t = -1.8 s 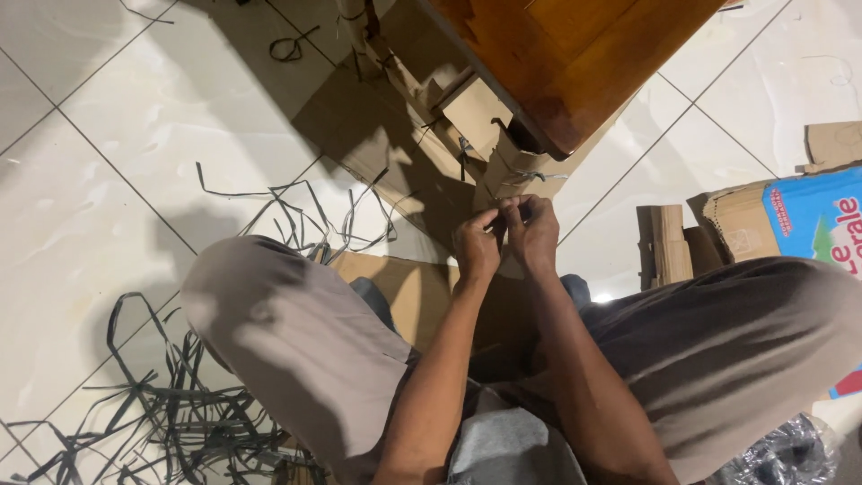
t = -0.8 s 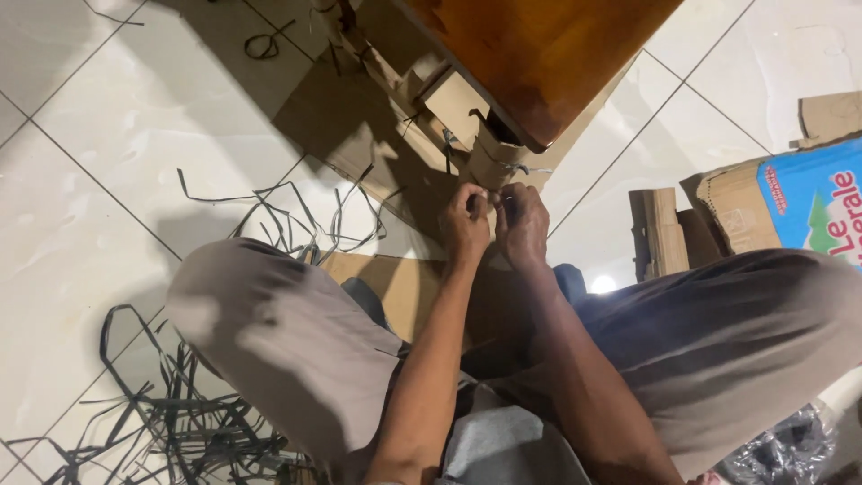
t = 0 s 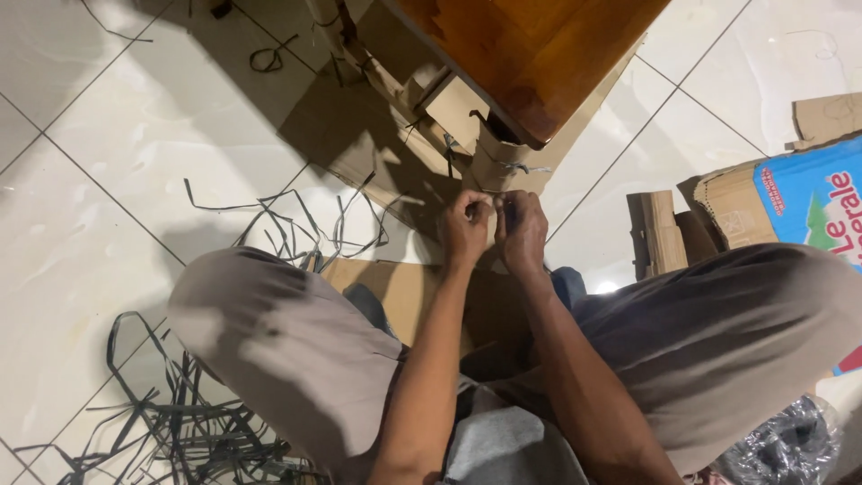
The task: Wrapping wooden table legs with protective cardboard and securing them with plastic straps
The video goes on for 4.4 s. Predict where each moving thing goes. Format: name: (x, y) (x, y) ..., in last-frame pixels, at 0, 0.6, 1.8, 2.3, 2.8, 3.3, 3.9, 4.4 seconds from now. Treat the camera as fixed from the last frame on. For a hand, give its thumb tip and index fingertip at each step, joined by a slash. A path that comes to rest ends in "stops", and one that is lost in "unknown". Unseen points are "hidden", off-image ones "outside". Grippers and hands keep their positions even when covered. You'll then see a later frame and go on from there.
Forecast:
left hand: (485, 206)/(487, 202) (492, 205)/(493, 202) (497, 194)/(492, 194) (492, 204)/(492, 197) (482, 194)/(484, 194) (480, 191)/(482, 190) (474, 184)/(477, 183) (478, 182)/(473, 178)

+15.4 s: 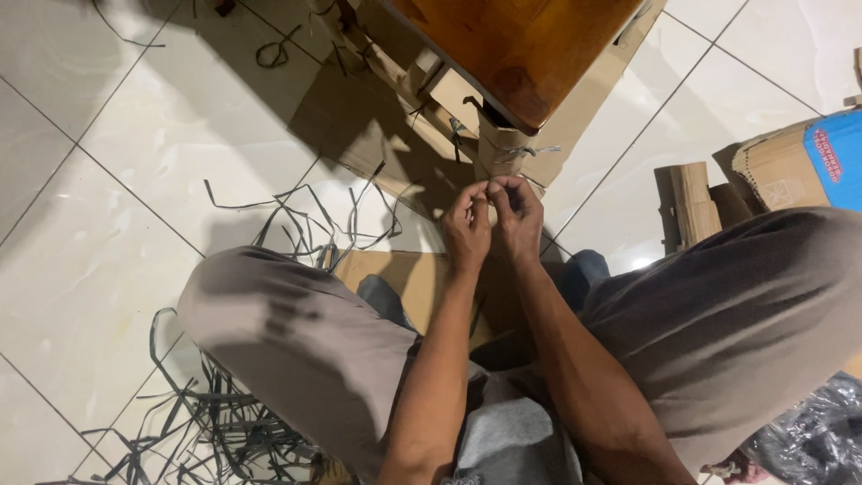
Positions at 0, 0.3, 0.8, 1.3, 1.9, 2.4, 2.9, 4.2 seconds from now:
left hand: (478, 196)/(489, 185) (479, 206)/(493, 184) (484, 205)/(496, 184) (477, 209)/(492, 187) (483, 200)/(492, 183) (489, 185)/(492, 178) (490, 177)/(493, 176) (482, 179)/(486, 179)

